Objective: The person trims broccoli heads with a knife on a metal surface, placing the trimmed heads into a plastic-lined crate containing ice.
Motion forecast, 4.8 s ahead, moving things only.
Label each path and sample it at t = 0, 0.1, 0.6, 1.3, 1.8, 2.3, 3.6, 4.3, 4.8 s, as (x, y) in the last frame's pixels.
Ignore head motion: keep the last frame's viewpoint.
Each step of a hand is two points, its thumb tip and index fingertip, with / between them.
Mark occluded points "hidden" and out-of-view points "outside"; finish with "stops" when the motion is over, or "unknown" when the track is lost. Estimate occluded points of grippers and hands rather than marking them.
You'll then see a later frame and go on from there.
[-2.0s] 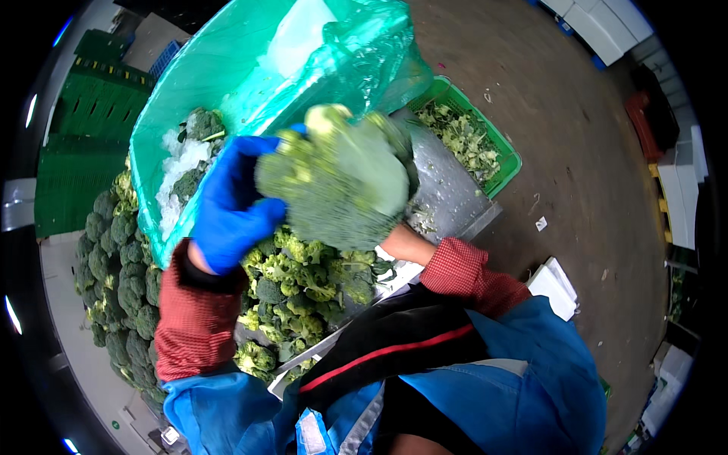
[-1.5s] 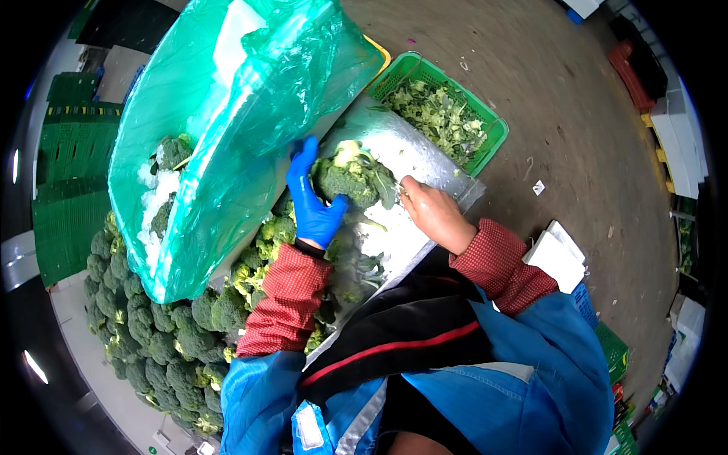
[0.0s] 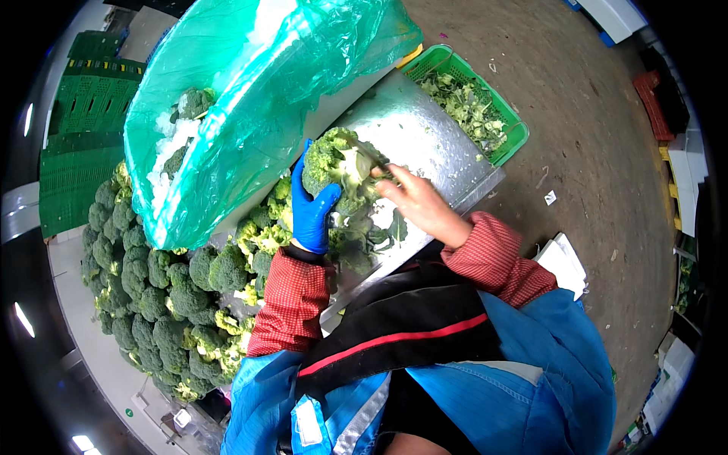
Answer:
knife with curved blade: (373, 162) (384, 164) (423, 140) (345, 194) hidden hidden (390, 148) (403, 148) (390, 151)
broccoli head: (339, 168) (327, 171) (292, 195) (150, 293) hidden hidden hidden hidden hidden
broccoli head: (193, 104) (193, 104) (193, 104) (193, 104) (193, 104) (193, 104) (173, 84) (373, 148) (379, 151)
left hand: (336, 186)/(308, 150) (330, 191)/(297, 154) (306, 213)/(265, 172) (167, 291)/(137, 297) (117, 196)/(106, 178) (164, 110)/(163, 100) (121, 128)/(146, 90) (381, 165)/(337, 122) (387, 168)/(344, 122)
right hand: (379, 185)/(380, 173) (396, 185)/(399, 176) (433, 158)/(436, 146) (361, 213)/(362, 205) (375, 179)/(373, 162) (390, 190)/(388, 171) (390, 177)/(389, 161) (422, 176)/(425, 169) (410, 171)/(405, 163)

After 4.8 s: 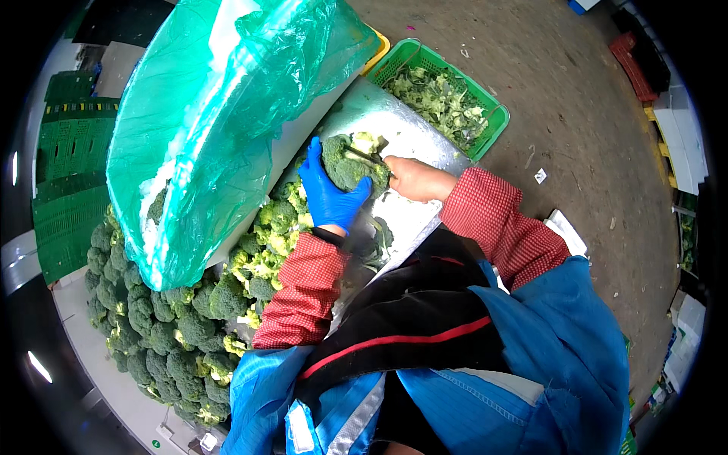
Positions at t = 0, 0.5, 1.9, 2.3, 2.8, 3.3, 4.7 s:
knife with curved blade: (366, 159) (384, 165) (384, 168) (385, 169) (390, 178) (385, 171) (416, 91)
broccoli head: (354, 163) (341, 180) (353, 169) (351, 168) (342, 172) (357, 166) hidden
left hand: (364, 179)/(314, 140) (341, 189)/(304, 168) (345, 176)/(321, 145) (344, 173)/(315, 152) (339, 176)/(315, 142) (358, 174)/(326, 132) (111, 291)/(108, 279)
right hand: (389, 177)/(383, 169) (401, 185)/(405, 178) (405, 185)/(402, 177) (404, 184)/(403, 176) (411, 188)/(410, 179) (414, 183)/(407, 172) (417, 124)/(421, 91)

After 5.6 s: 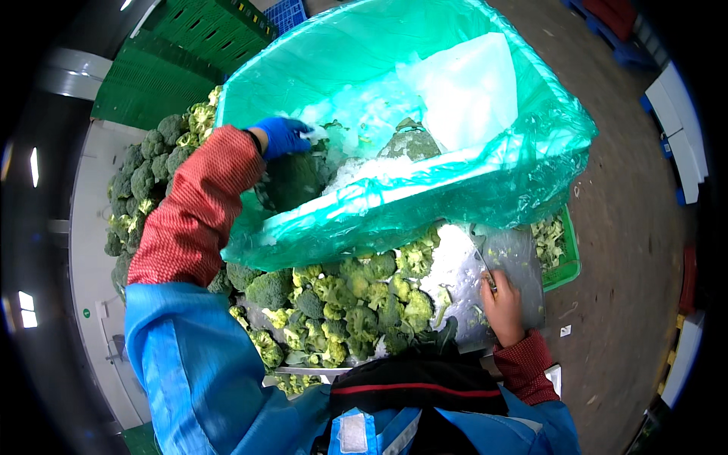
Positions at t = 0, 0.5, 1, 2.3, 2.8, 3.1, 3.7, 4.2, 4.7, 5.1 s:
knife with curved blade: (481, 259) (472, 292) (487, 294) (504, 273) (511, 231) (483, 266) (479, 266) (476, 266) (466, 271) (480, 278)
broccoli head: (293, 176) (308, 168) (282, 127) (460, 293) (287, 289) (223, 270) hidden hidden hidden hidden
broccoli head: hidden hidden hidden hidden (329, 141) (329, 141) (329, 141) (333, 141) (344, 117) (340, 109)
cut broccoli stem piece: hidden hidden hidden (511, 271) (511, 271) (491, 285) hidden hidden hidden hidden
left hand: (312, 146)/(313, 125) (304, 186)/(333, 136) (223, 117)/(257, 97) (419, 259)/(450, 261) (252, 273)/(275, 264) (236, 276)/(219, 248) (244, 124)/(243, 100) (333, 154)/(313, 137) (345, 121)/(325, 87) (327, 89)/(320, 88)
right hand: (486, 282)/(490, 277) (473, 307)/(480, 302) (483, 314)/(489, 306) (499, 297)/(504, 293) (514, 246)/(517, 231) (491, 296)/(501, 271) (512, 285)/(522, 265) (485, 290)/(491, 280) (477, 291)/(485, 289) (482, 295)/(491, 288)

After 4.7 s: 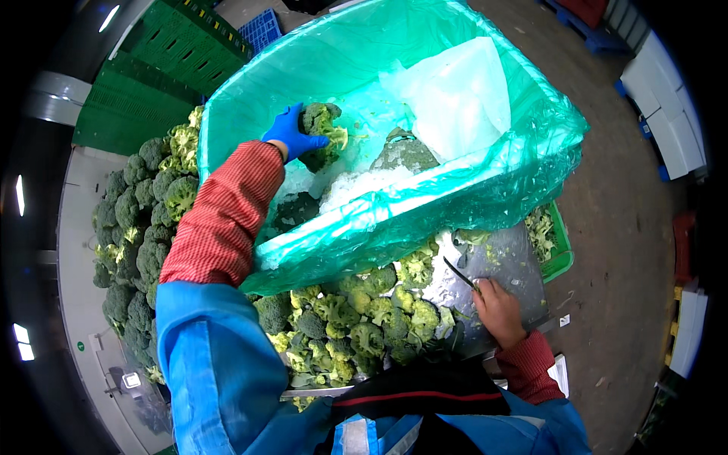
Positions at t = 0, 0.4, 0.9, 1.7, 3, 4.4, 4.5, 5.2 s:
knife with curved blade: (461, 275) (476, 281) (453, 272) (492, 273) (483, 292) (480, 290) (475, 286) (469, 272)
broccoli head: (321, 134) (317, 126) (403, 262) (469, 266) (454, 283) (452, 275) (456, 274) (442, 305)
left hand: (323, 138)/(299, 105) (302, 106)/(294, 106) (318, 219)/(353, 180) (471, 269)/(446, 242) (455, 252)/(439, 233) (441, 275)/(436, 237) (444, 276)/(438, 237) (406, 244)/(439, 258)
right hand: (475, 294)/(482, 290) (481, 297)/(488, 288) (465, 294)/(469, 284) (499, 304)/(504, 298) (483, 314)/(477, 316) (496, 309)/(495, 303) (489, 307)/(492, 299) (467, 310)/(471, 275)

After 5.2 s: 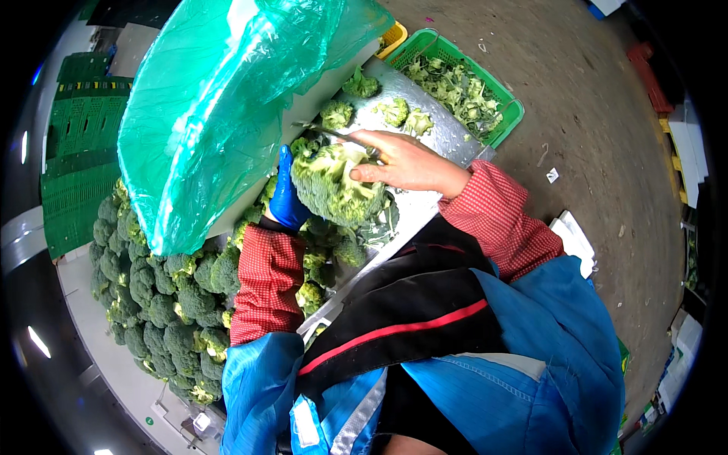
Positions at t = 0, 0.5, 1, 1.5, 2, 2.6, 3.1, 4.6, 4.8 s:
knife with curved blade: (339, 135) (375, 128) (394, 153) (380, 162) (390, 112) (411, 100) hidden (363, 163) (359, 164)
broccoli head: (337, 180) (339, 151) (319, 152) (333, 158) (272, 241) (147, 270) hidden hidden hidden
left hand: (281, 146)/(330, 146) (371, 193)/(299, 132) (324, 168)/(298, 143) (337, 172)/(305, 142) (236, 251)/(245, 241) (127, 289)/(129, 281) (118, 147)/(123, 131) (207, 100)/(185, 64) (219, 94)/(205, 64)
right hand: (354, 169)/(352, 139) (363, 160)/(370, 171) (403, 169)/(410, 167) (392, 183)/(398, 197) (405, 133)/(409, 115) (419, 135)/(429, 110) (408, 148)/(403, 119) (387, 168)/(377, 152) (385, 168)/(377, 153)

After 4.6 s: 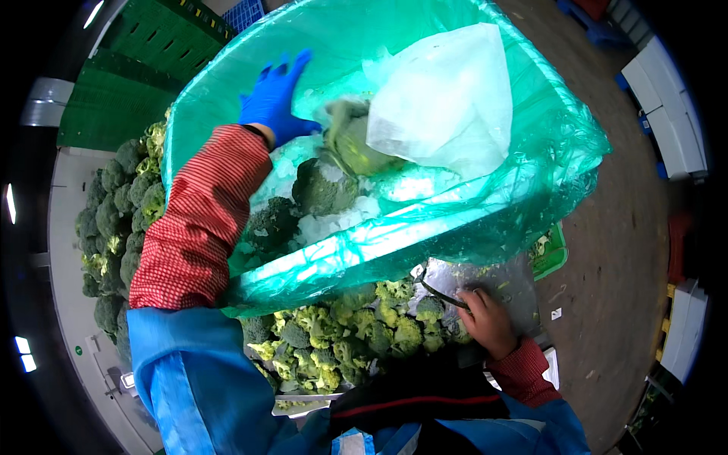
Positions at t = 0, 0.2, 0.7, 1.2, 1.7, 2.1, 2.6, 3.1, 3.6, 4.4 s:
knife with curved blade: (441, 295) (438, 294) (437, 298) (476, 285) hidden hidden hidden (503, 318) (460, 290) (414, 323)
broccoli head: (357, 136) (361, 128) (378, 165) (178, 120) (464, 310) (455, 278) (463, 276) (429, 281) (387, 293) (382, 316)
left hand: (314, 127)/(311, 64) (336, 136)/(333, 79) (374, 158)/(384, 71) (125, 126)/(159, 97) (428, 297)/(449, 265) (452, 268)/(457, 259) (472, 285)/(442, 258) (404, 285)/(418, 267) (357, 322)/(357, 275) (362, 330)/(359, 279)
right hand: (460, 310)/(461, 294) (459, 311)/(460, 296) (461, 314)/(464, 302) (469, 314)/(482, 294) (458, 302)/(468, 283) (494, 334)/(501, 328) (492, 317)/(494, 309) (494, 338)/(501, 332) (462, 323)/(470, 318) (417, 346)/(419, 348)

